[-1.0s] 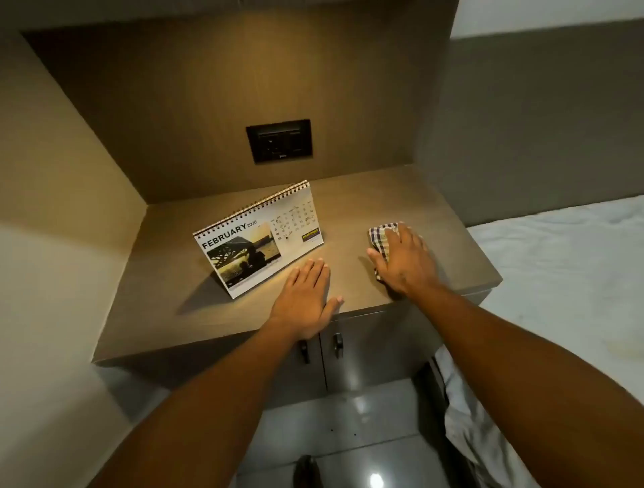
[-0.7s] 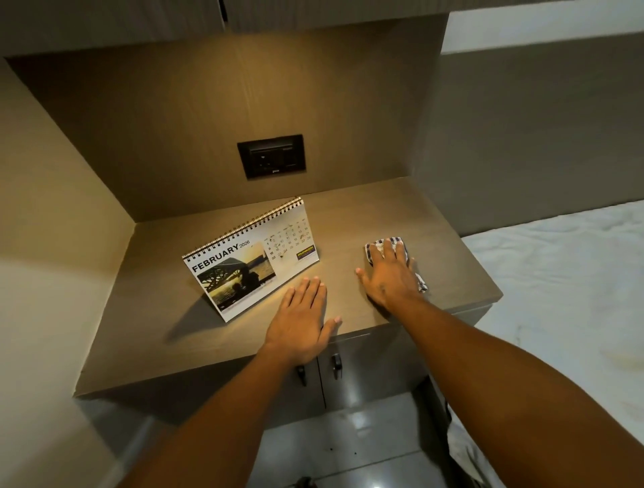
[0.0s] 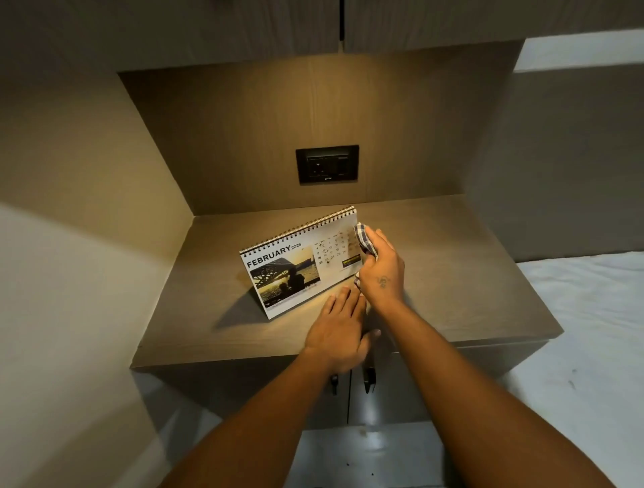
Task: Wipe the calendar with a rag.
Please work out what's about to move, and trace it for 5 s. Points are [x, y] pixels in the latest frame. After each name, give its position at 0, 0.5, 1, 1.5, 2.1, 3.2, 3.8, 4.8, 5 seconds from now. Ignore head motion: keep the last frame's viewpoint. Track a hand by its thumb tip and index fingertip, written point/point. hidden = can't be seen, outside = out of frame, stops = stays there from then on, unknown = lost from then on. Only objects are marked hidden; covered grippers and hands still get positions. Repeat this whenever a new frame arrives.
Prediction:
checkered rag: [365, 246] [343, 240] [320, 237] [327, 238] [316, 244] [324, 246] [331, 244] [353, 296] [333, 302]
left hand: [379, 328]/[366, 290] [311, 238]/[304, 187] [303, 237]/[311, 212] [301, 237]/[310, 210] [300, 236]/[311, 212] [299, 235]/[311, 211] [298, 235]/[311, 210] [303, 230]/[306, 193] [256, 199]/[228, 202]
right hand: [374, 256]/[369, 227] [340, 250]/[355, 225] [319, 248]/[340, 226] [324, 254]/[346, 228] [313, 256]/[337, 237] [320, 253]/[340, 237] [324, 251]/[344, 237] [327, 269]/[352, 257] [348, 214]/[367, 212]

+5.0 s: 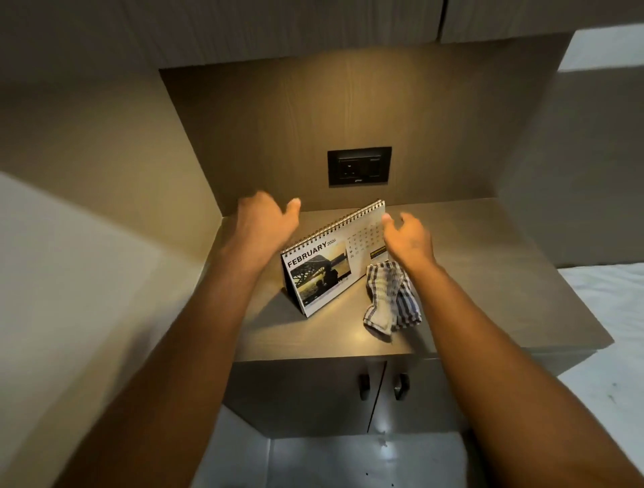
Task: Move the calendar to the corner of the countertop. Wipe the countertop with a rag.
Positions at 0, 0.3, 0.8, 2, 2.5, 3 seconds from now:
checkered rag: [390, 298] [390, 298] [390, 298] [368, 296] [442, 287] [479, 285]
spiral-bound desk calendar: [337, 259] [336, 260] [256, 241] [248, 237] stops
left hand: [297, 199]/[267, 202] [289, 232]/[287, 264] [195, 208]/[206, 225] [350, 292]/[344, 269] [353, 292]/[347, 271] [360, 294]/[347, 271]
right hand: [385, 215]/[402, 214] [369, 191]/[372, 213] [290, 197]/[304, 211] [370, 272]/[378, 265] [429, 293]/[418, 276] [449, 280]/[460, 271]

